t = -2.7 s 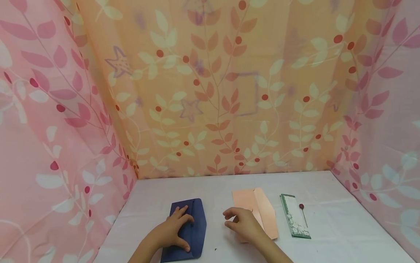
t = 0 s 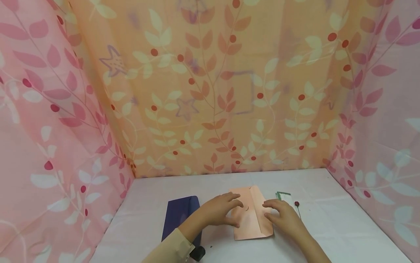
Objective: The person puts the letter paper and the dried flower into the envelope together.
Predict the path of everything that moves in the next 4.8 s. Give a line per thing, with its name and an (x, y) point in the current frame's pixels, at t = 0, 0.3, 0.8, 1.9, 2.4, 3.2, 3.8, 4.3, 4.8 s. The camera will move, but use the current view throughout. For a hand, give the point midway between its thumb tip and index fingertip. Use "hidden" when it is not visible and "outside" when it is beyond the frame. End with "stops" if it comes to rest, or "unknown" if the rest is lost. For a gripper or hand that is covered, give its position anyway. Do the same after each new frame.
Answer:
left hand: (241, 218) (245, 217) (252, 216) (259, 219) (256, 222) (252, 222) stops
right hand: (264, 212) (265, 213) (265, 214) (265, 221) (265, 221) (265, 221) (265, 217) (278, 212) (289, 211)

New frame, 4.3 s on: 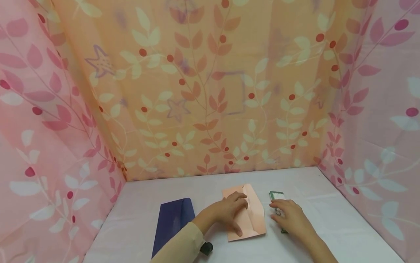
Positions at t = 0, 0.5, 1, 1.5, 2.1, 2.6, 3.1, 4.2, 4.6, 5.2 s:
green and white folded letter paper: (280, 207) (280, 207) (280, 207) (280, 207) (285, 214) (284, 214) (283, 214) (284, 217) (283, 210) (275, 207)
right hand: (270, 212) (281, 210) (287, 213) (288, 216) (287, 217) (288, 216) (288, 222) (288, 219) (288, 212) (280, 209)

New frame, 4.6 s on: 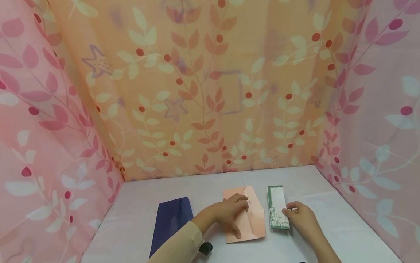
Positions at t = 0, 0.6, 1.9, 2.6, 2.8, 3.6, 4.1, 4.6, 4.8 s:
green and white folded letter paper: (278, 207) (271, 204) (257, 210) (253, 211) (253, 211) (251, 212) stops
right hand: (285, 211) (278, 207) (263, 211) (259, 213) (258, 213) (255, 211) (251, 212) stops

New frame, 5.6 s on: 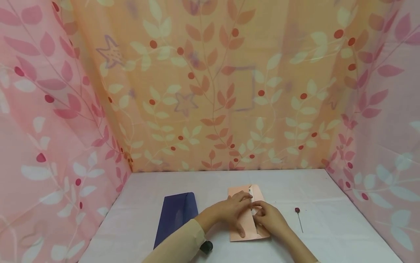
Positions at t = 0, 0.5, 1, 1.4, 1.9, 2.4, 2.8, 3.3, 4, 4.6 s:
right hand: (252, 213) (251, 212) (251, 211) (253, 213) (268, 209) (278, 205) (287, 205) (295, 206) (298, 212) (298, 212)

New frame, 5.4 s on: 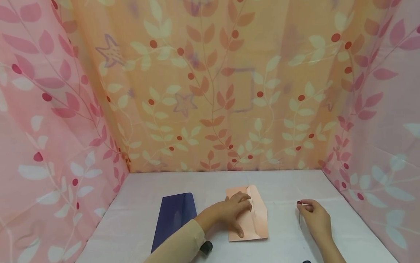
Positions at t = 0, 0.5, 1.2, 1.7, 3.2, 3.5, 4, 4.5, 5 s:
dried red flower with stem: (299, 209) (292, 206) (279, 204) (266, 203) (251, 209) (252, 207) (253, 204) (251, 205) hidden
right hand: (301, 204) (293, 200) (280, 198) (267, 198) (250, 211) (252, 207) (255, 203) (248, 207) (249, 207)

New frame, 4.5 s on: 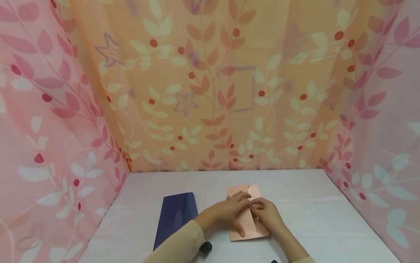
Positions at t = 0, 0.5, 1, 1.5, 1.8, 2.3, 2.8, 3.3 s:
left hand: (249, 222) (251, 222) (251, 223) (250, 225) (251, 224) (251, 220) (245, 220) (228, 223)
right hand: (250, 206) (250, 207) (249, 206) (255, 209) (258, 209) (259, 212) (259, 213) (262, 216)

